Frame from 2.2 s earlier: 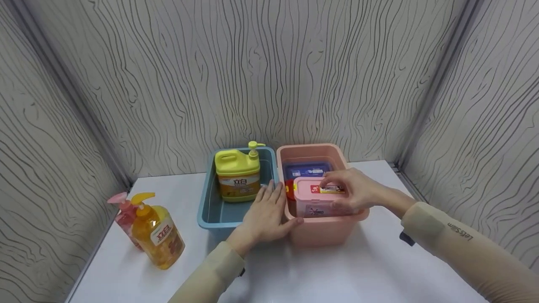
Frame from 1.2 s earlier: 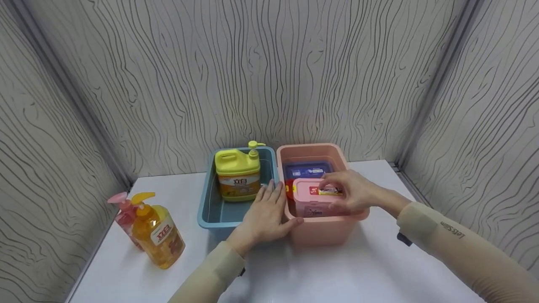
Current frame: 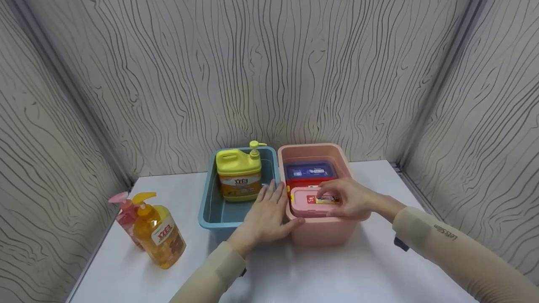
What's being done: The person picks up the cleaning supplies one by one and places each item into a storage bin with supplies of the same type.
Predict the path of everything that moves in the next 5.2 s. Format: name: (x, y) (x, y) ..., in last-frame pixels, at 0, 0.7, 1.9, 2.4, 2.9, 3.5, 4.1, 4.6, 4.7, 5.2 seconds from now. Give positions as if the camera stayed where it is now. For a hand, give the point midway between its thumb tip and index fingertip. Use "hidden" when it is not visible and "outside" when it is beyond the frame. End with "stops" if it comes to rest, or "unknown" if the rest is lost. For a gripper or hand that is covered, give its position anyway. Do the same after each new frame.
pink-lidded plastic box: (315, 202) (317, 209) (335, 208) stops
right hand: (327, 213) (322, 203) (318, 207) (311, 208) (300, 208) (288, 209) (283, 209) (281, 212) stops

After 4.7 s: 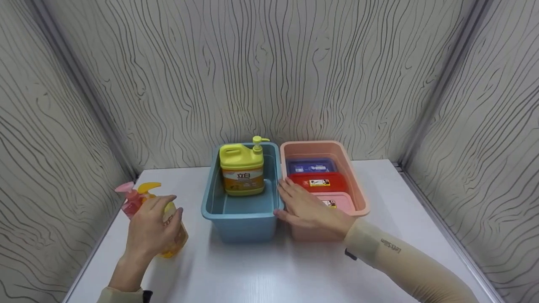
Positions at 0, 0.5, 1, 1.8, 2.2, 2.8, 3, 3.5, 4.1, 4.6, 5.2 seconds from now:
orange pump bottle of dish soap: (168, 221) (168, 221) (165, 222) (168, 220) (167, 221) (170, 219) (172, 218) (173, 214) (173, 204) (170, 191) (172, 177)
left hand: (186, 211) (165, 215) (157, 208) (161, 206) (160, 206) (163, 204) (164, 203) (164, 197) (165, 186) (164, 171) (168, 155)

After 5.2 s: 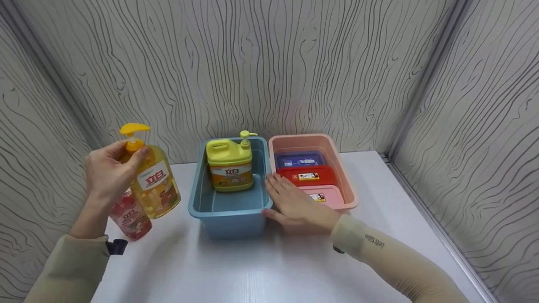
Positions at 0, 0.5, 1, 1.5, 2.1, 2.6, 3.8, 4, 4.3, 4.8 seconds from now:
orange pump bottle of dish soap: (152, 178) (164, 167) (181, 161) (199, 160) (216, 163) (227, 171) (245, 184) (246, 186) (247, 189) (248, 192)
left hand: (151, 152) (164, 141) (185, 134) (205, 135) (223, 138) (236, 148) (257, 168) (258, 171) (260, 176) (260, 182)

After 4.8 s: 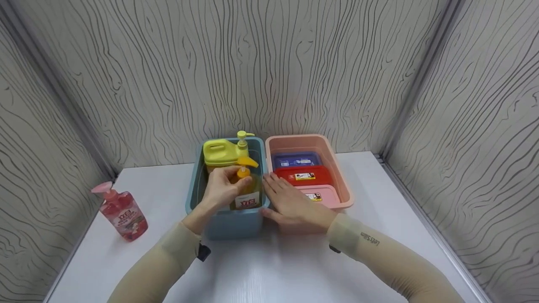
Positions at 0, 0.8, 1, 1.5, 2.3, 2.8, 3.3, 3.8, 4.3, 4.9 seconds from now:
left hand: (257, 182) (258, 189) (258, 190) (254, 190) (252, 190) (248, 189) (240, 189) (225, 188) (208, 187) (184, 192)

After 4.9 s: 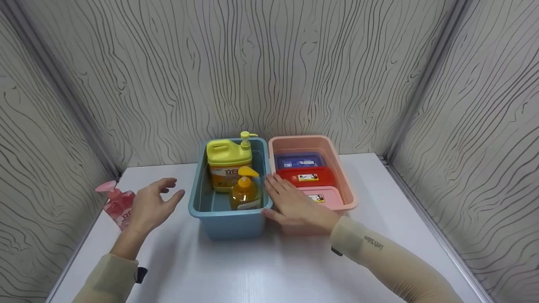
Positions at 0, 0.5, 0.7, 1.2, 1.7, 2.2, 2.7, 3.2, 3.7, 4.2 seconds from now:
pink pump bottle of soap: (120, 208) (120, 208) (120, 208) (120, 208) (120, 208) (120, 208) (120, 208) (120, 208) (132, 209) (130, 209)
left hand: (187, 192) (175, 203) (170, 206) (160, 211) (148, 212) (134, 213) (125, 211) (121, 207) (128, 204) (129, 203)

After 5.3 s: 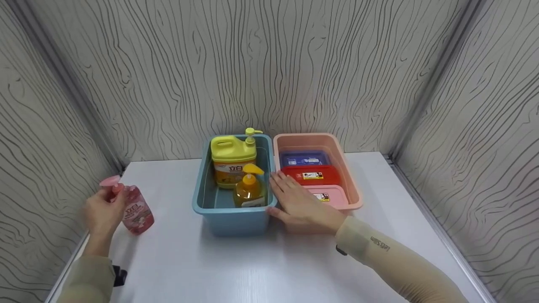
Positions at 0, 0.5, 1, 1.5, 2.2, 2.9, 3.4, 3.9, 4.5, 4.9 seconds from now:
pink pump bottle of soap: (132, 208) (132, 208) (136, 208) (140, 202) (146, 191) (149, 183) (157, 178) (164, 176) (174, 172) (181, 169)
left hand: (128, 195) (129, 197) (132, 197) (135, 192) (141, 172) (146, 163) (156, 158) (163, 156) (173, 151) (182, 148)

